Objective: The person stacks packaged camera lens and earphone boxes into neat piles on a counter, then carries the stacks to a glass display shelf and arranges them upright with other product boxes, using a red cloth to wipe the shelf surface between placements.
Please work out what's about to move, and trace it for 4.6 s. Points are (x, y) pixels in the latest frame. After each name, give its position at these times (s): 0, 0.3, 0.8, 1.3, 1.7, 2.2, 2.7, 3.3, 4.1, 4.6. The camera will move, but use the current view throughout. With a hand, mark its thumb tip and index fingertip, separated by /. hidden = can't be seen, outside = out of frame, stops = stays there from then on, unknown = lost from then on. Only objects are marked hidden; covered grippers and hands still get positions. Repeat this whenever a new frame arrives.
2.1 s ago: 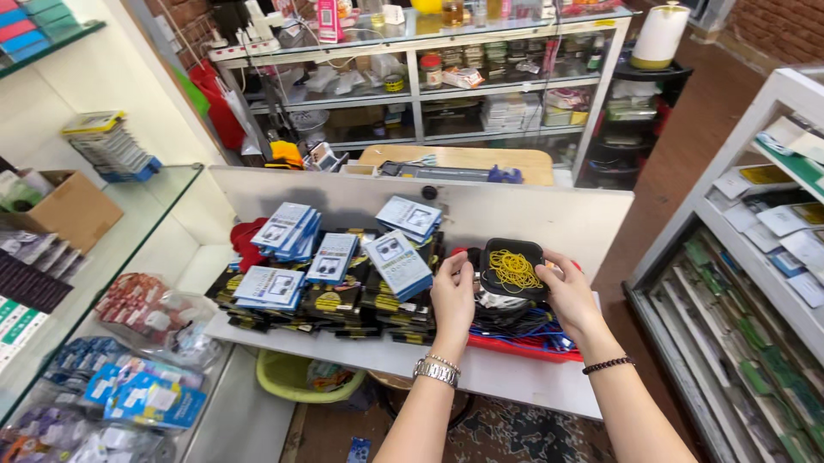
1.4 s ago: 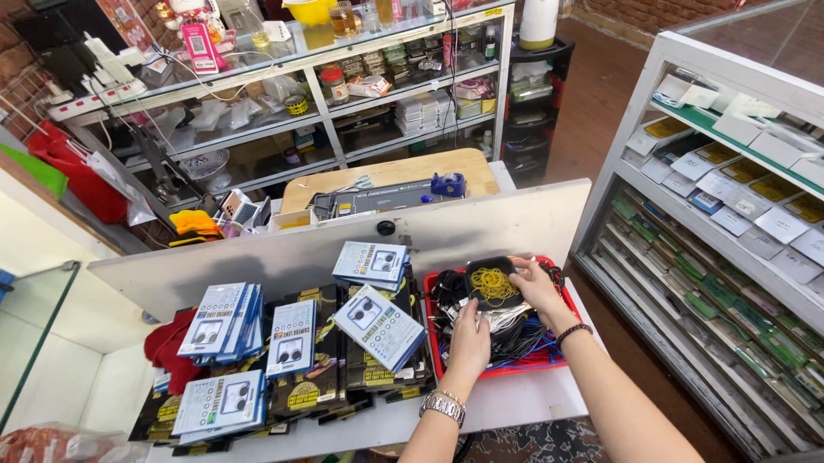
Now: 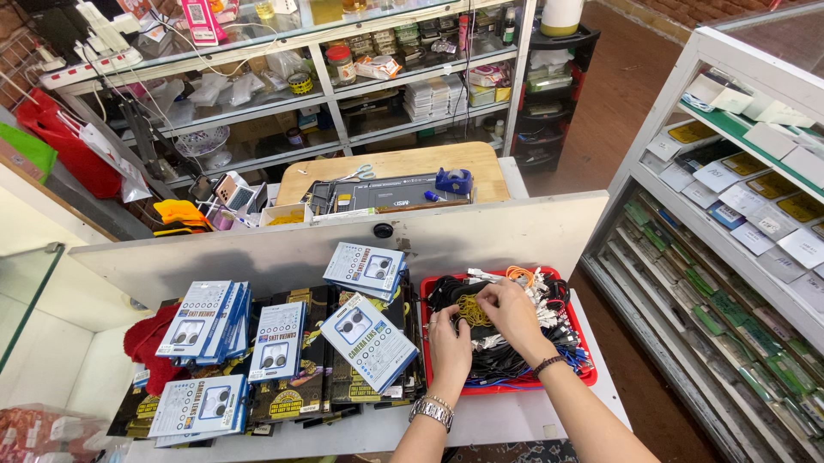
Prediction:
stack of blue camera lens boxes: (368, 341) (368, 341) (368, 341) (368, 341) (370, 339) (361, 309) (351, 314) (258, 335) (148, 315) (58, 341)
left hand: (462, 321)/(456, 311) (466, 301)/(459, 288) (465, 286)/(462, 288) (471, 301)/(469, 309) (355, 321)/(335, 314) (373, 311)/(343, 276) (378, 313)/(371, 273) (284, 320)/(306, 307) (183, 305)/(190, 286) (22, 349)/(11, 341)
right hand: (480, 302)/(482, 300) (485, 290)/(487, 288) (488, 285)/(489, 293) (491, 281)/(484, 294) (405, 300)/(404, 291) (394, 316)/(392, 288) (396, 317)/(412, 281) (368, 270)/(349, 291) (260, 269)/(265, 269) (98, 335)/(148, 310)

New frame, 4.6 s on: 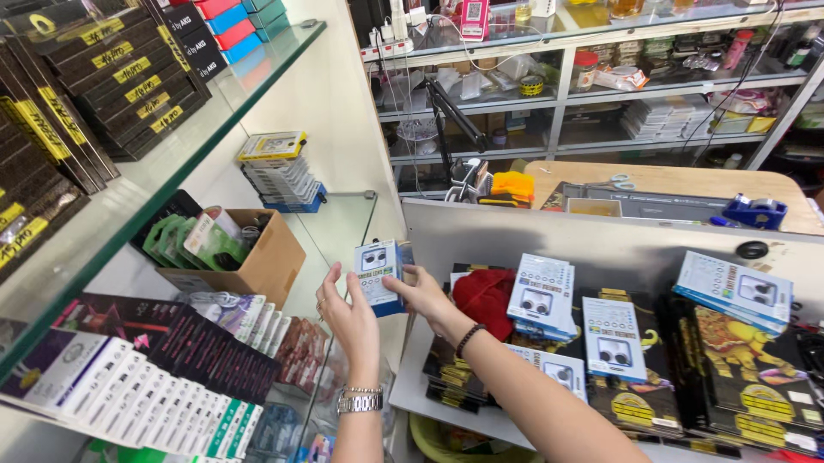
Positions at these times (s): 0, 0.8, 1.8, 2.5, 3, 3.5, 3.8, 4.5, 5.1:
stack of blue camera lens boxes: (381, 277) (343, 264) stops
stack of blue camera lens boxes: (542, 295) (542, 295) (575, 301) (593, 276) (602, 278) (625, 282) (611, 283) (595, 266) (588, 262)
small bunch of camera lens boxes: hidden hidden hidden hidden (709, 290) (648, 296) (727, 297) (669, 304) (684, 316)
left hand: (352, 275)/(338, 266) (491, 273)/(486, 260) (535, 253)/(495, 206) (577, 279)/(564, 257) (558, 263)/(561, 252) (580, 274)/(570, 258) (564, 275)/(565, 261) (572, 278)/(562, 257) (563, 273)/(550, 250)
right hand: (385, 279)/(405, 269) (559, 245)/(552, 238) (583, 298)/(570, 260) (592, 295)/(615, 267) (707, 300)/(710, 277) (646, 308)/(646, 283) (732, 311)/(712, 292) (686, 318)/(670, 301) (703, 337)/(687, 319)

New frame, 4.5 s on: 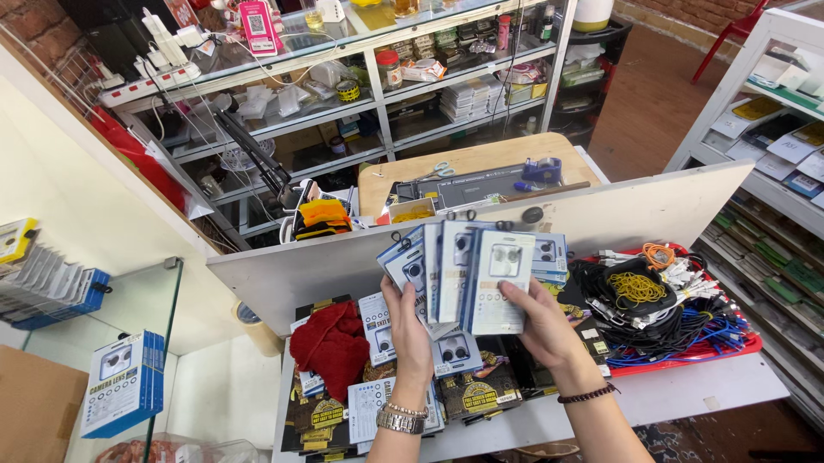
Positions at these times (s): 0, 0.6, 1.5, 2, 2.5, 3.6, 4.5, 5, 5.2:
stack of blue camera lens boxes: (415, 273) (410, 271) (446, 285) (445, 294) (460, 295) (388, 293) (394, 317) (448, 317) (453, 316)
small bunch of camera lens boxes: (489, 279) (498, 285) (513, 297) (563, 325) (572, 326) stops
left hand: (405, 285)/(397, 264) (397, 284)/(385, 262) (425, 284)/(427, 265) (439, 288)/(437, 273) (437, 288)/(434, 264) (374, 294)/(381, 269) (366, 309)/(385, 309) (434, 303)/(445, 291) (437, 306)/(448, 294)
right hand: (506, 286)/(494, 272) (523, 296)/(511, 282) (516, 302)/(513, 285) (569, 321)/(567, 273) (491, 282)/(497, 263) (492, 290)/(490, 273) (423, 309)/(434, 284) (465, 323)/(479, 299) (470, 325)/(479, 308)

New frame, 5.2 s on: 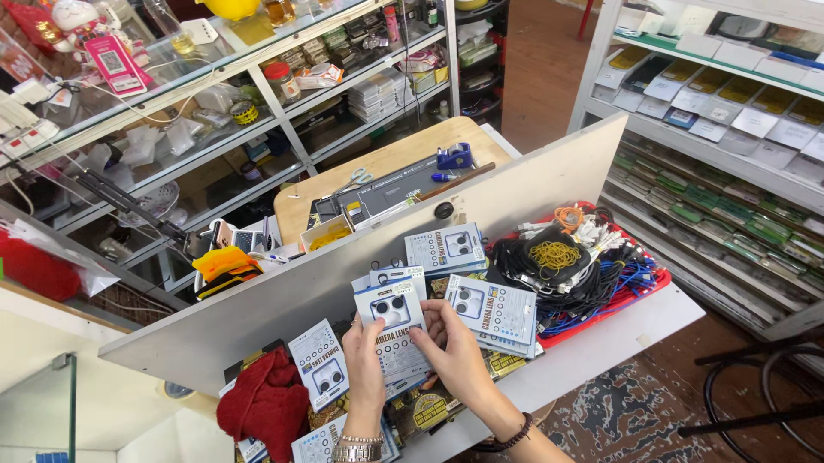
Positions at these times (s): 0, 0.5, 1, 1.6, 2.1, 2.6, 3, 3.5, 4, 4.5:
stack of blue camera lens boxes: (393, 328) (387, 286) (352, 276) (254, 316) (245, 380) (210, 396) (223, 354) (267, 348) (323, 365) (278, 400)
left hand: (376, 321)/(387, 304) (365, 316)/(295, 288) (359, 305)/(283, 284) (273, 327)/(252, 303) (264, 366)/(247, 360) (261, 369)/(246, 345) (296, 333)/(315, 313) (295, 324)/(312, 320) (347, 343)/(313, 311) outside/(353, 391)
right hand: (411, 332)/(418, 311) (424, 302)/(426, 289) (427, 285)/(423, 271) (399, 270)/(399, 255) (355, 315)/(361, 300) (362, 276)/(368, 261) (390, 278)/(392, 262) (375, 285)/(372, 267) (401, 270)/(407, 263) (403, 280)/(405, 274)

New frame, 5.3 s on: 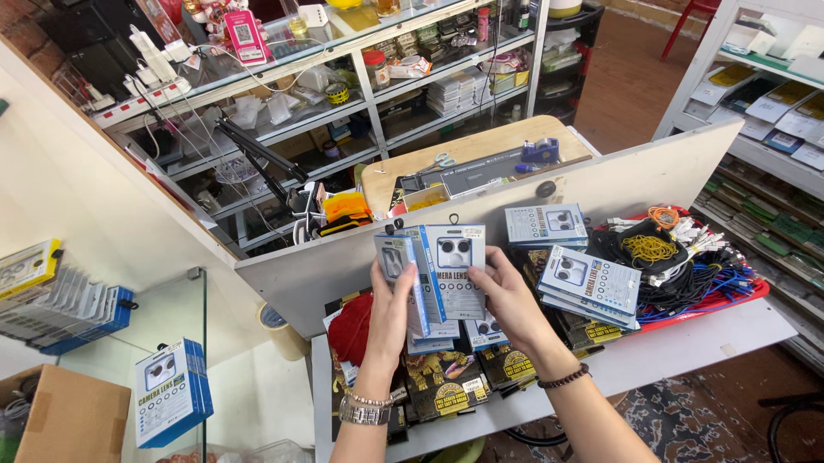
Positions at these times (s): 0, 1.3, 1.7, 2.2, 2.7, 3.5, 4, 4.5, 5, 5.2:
red cloth: (350, 329) (350, 329) (350, 329) (356, 336) (292, 344) (361, 342) (355, 349) stops
stack of blue camera lens boxes: (412, 277) (424, 285) (447, 371) (454, 380) (444, 382) stops
camera lens box: hidden hidden hidden hidden (372, 339) (387, 256) (387, 261) (393, 265) (380, 269) (366, 277)
camera lens box: hidden hidden hidden hidden (364, 318) (388, 281) (412, 246) (480, 243) (459, 262) (440, 277)
left hand: (409, 265)/(390, 248) (395, 280)/(401, 264) (324, 326)/(333, 326) (370, 322)/(353, 308) (303, 339)/(318, 323) (376, 318)/(348, 293) (364, 273)/(359, 261) (377, 283)/(388, 268) (365, 289)/(375, 273) (360, 293)/(362, 282)
right hand: (471, 271)/(466, 260) (432, 284)/(428, 256) (448, 375)/(420, 342) (462, 379)/(436, 346) (446, 380)/(428, 346) (406, 264)/(399, 234) (448, 252)/(439, 245) (487, 255)/(494, 244) (475, 274)/(477, 268) (460, 285)/(471, 279)

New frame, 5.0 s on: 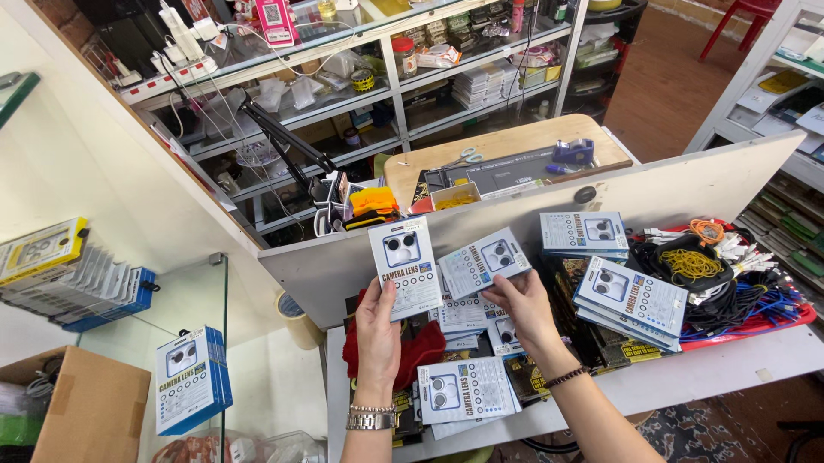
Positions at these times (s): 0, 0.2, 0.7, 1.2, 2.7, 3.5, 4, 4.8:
stack of blue camera lens boxes: (466, 391) (466, 391) (466, 391) (469, 398) (458, 344) (633, 233) (646, 228) (573, 257)
camera lens box: (406, 268) (389, 274) (386, 314) (385, 314) hidden hidden hidden hidden
camera lens box: (484, 264) (462, 277) (464, 338) (469, 387) hidden hidden hidden hidden
left hand: (388, 286)/(398, 270) (382, 290)/(384, 278) (372, 306)/(379, 296) (373, 311)/(388, 300) (462, 361)/(443, 316) (596, 226)/(599, 234) (597, 231)/(597, 231) (556, 283)/(530, 246)
right hand: (499, 277)/(501, 270) (482, 286)/(493, 281) (458, 359)/(459, 333) (473, 411)/(461, 353) (468, 363)/(477, 319) (670, 258)/(677, 258) (653, 221)/(642, 224) (583, 215)/(548, 203)

